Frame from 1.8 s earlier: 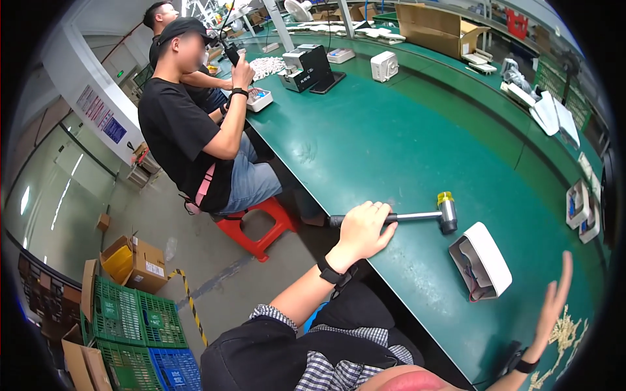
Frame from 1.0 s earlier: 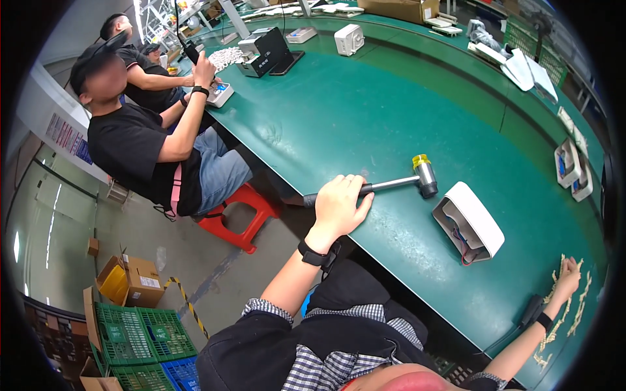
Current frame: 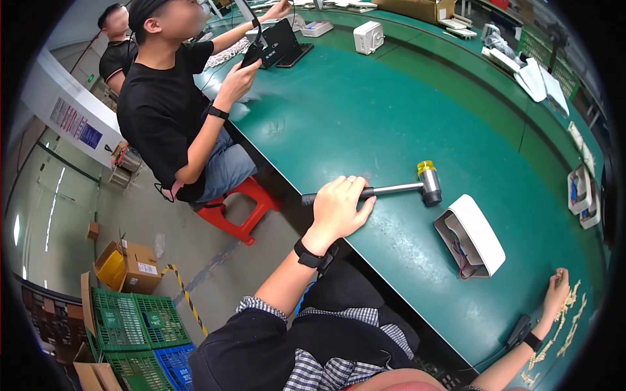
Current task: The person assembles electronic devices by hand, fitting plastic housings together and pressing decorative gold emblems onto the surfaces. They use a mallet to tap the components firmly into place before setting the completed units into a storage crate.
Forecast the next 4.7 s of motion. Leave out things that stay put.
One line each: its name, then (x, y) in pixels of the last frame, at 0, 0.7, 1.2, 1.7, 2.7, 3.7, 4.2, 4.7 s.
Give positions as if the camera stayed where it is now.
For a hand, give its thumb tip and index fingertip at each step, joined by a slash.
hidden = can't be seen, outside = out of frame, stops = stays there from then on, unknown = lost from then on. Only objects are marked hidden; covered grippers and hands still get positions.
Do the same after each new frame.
left hand: (371, 197)/(363, 190) (372, 199)/(364, 194) (374, 196)/(370, 181) (373, 198)/(367, 187) (373, 199)/(366, 190) (370, 195)/(363, 185) (369, 192)/(363, 179) (390, 94)/(383, 76)
right hand: (555, 277)/(559, 270) (550, 275)/(554, 267) (552, 269)/(555, 259) (555, 267)/(557, 256) (565, 263)/(569, 251) (476, 266)/(503, 238) (482, 266)/(505, 239) (500, 250)/(491, 246)

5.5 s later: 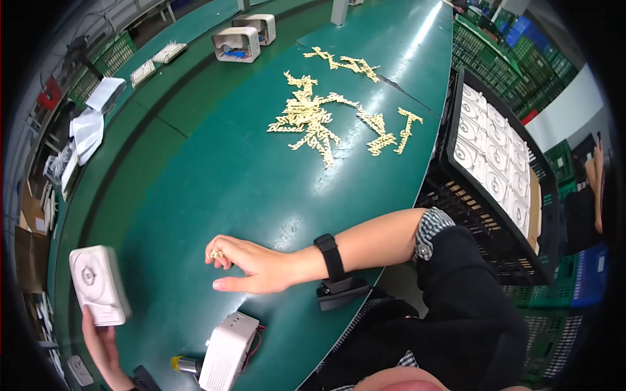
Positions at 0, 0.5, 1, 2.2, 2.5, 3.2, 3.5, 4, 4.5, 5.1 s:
white plastic device housing: (99, 285) (146, 261) (131, 327) (198, 333) (206, 376) (206, 376) (206, 376) (200, 346) (200, 341) (195, 340)
gold script emblem: (217, 254) (163, 200) (132, 249) (162, 293) (153, 327) (186, 367) (184, 367) (192, 334) (192, 341) (192, 349)
left hand: (79, 309)/(88, 297) (109, 284)/(131, 270) (130, 361)/(112, 339) (178, 344)/(164, 321) (168, 363)/(134, 343) (200, 374)/(183, 362) (189, 357)/(183, 347) (191, 339)/(190, 327) (197, 337)/(198, 321) (258, 361)/(228, 347)
right hand: (217, 286)/(214, 263) (148, 275)/(132, 209) (131, 285)/(119, 260) (193, 320)/(169, 301) (191, 327)/(154, 321) (185, 334)/(174, 337) (208, 298)/(175, 292) (221, 297)/(191, 292) (227, 289)/(192, 309) (288, 115)/(277, 103)

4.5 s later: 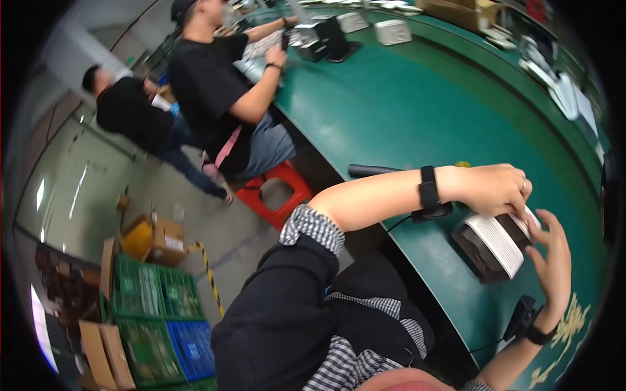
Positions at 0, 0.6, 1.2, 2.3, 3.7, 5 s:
white plastic device housing: (489, 248) (489, 248) (489, 248) (488, 247) (493, 258) (488, 265)
white plastic device housing: (523, 223) (509, 212) stops
gold script emblem: hidden hidden (580, 251) (499, 240) hidden hidden
left hand: (506, 212)/(515, 217) (482, 258)/(508, 241) (487, 255)/(515, 227) (488, 235)/(500, 239) (482, 264)/(498, 257) (474, 281)/(511, 237)
right hand: (527, 249)/(528, 219) (566, 302)/(575, 292) (582, 277)/(586, 266) (499, 276)/(512, 253) (506, 286)/(509, 257) (500, 275)/(507, 257)

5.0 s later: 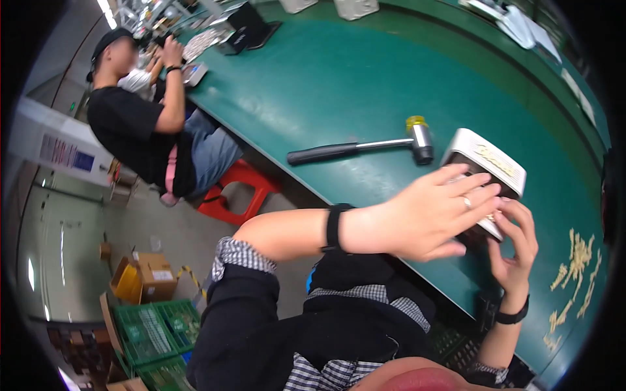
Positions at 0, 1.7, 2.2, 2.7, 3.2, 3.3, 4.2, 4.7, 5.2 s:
mallet with black and yellow head: (372, 147) (460, 110) (475, 123) (479, 114) (443, 150) (425, 107) (403, 195) (429, 189) (389, 193)
white plastic device housing: (477, 225) (467, 200) (467, 200) (467, 200) (467, 200) (467, 200) (468, 205) (467, 211) (470, 210)
white plastic device housing: (485, 166) (484, 154) (482, 153) (483, 156) (488, 156) (484, 154) (502, 172) (500, 173) (497, 167)
left hand: (464, 250)/(500, 193) (419, 119)/(401, 158) (439, 136)/(414, 169) (462, 122)/(433, 158) (426, 158)/(399, 183) (411, 127)/(392, 154) (391, 244)/(367, 255) (398, 240)/(364, 252) (346, 243)/(337, 259)
right hand: (494, 234)/(499, 212) (493, 194)/(510, 169) (491, 192)/(508, 167) (498, 195)/(511, 168) (497, 197)/(513, 168) (498, 192)/(513, 161) (477, 231)/(493, 194) (475, 226)/(496, 197) (474, 227)/(499, 199)

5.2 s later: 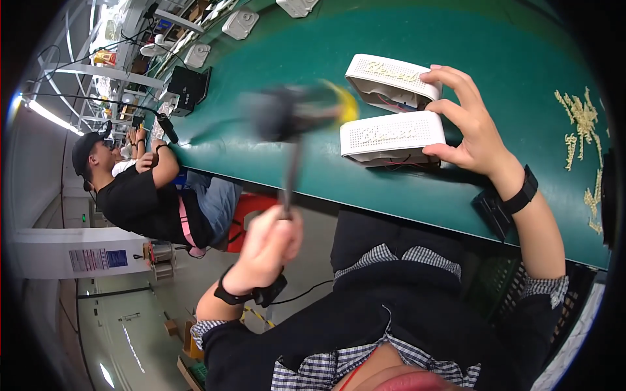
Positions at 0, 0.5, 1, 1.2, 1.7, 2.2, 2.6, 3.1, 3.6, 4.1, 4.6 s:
mallet with black and yellow head: (292, 168) (347, 176) (305, 80) stops
white plastic device housing: (392, 139) (385, 141) (410, 137) (405, 133) (402, 120) outside outside outside stops
white plastic device housing: (393, 83) (391, 78) (415, 84) (420, 82) (428, 77) outside outside outside stops
white plastic device housing: (297, 6) (297, 6) (297, 6) (297, 6) (297, 6) (297, 6) (297, 6) (297, 6) outside outside outside
white plastic device housing: (240, 24) (240, 24) (240, 24) (240, 24) (240, 24) (240, 24) (240, 24) (240, 24) (240, 24) (240, 28) outside
left hand: (268, 223)/(281, 238) (312, 217)/(307, 223) (308, 92)/(297, 85) (329, 59)/(323, 50) (344, 65)/(347, 65) (350, 69)/(351, 71) (357, 67)/(356, 68) (354, 73)/(354, 74) (354, 80)/(353, 79) (353, 83)/(354, 82) (358, 76)/(354, 73)
right hand: (421, 151)/(434, 110) (423, 150)/(437, 112) (433, 154)/(434, 108) (431, 151)/(427, 81) (414, 96)/(378, 60) outside outside outside outside (246, 10)/outside outside

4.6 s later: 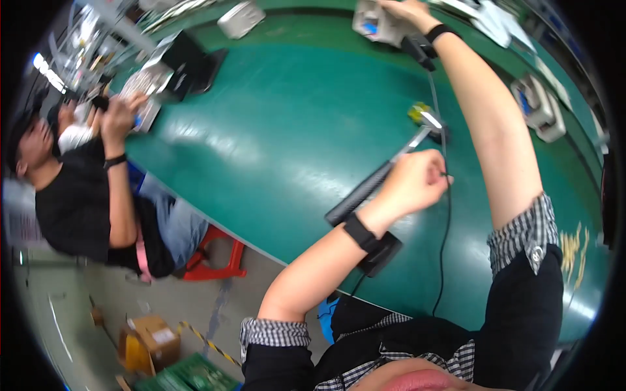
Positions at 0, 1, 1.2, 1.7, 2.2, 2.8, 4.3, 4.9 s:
white plastic device housing: (403, 27) (514, 229) (510, 234) (499, 235) (495, 227) stops
white plastic device housing: (374, 21) (494, 270) (494, 270) (484, 271) stops
gold script emblem: hidden hidden hidden hidden (543, 238) (499, 280) (501, 226) (497, 228)
gold script emblem: hidden hidden hidden hidden hidden (507, 274) (562, 229) (523, 237)
left hand: (445, 181)/(439, 174) (442, 292)/(472, 195) (454, 277)/(462, 178) (453, 281)/(474, 193) (457, 245)/(469, 178) (499, 285)/(503, 276) (488, 226)/(501, 226) (484, 228)/(498, 227)
right hand: outside/(389, 4) (485, 265)/(497, 223) (492, 272)/(506, 226) (556, 227)/(562, 221) (543, 248)/(547, 245) (503, 287)/(507, 287) (564, 234)/(569, 231) (534, 236)/(534, 231)

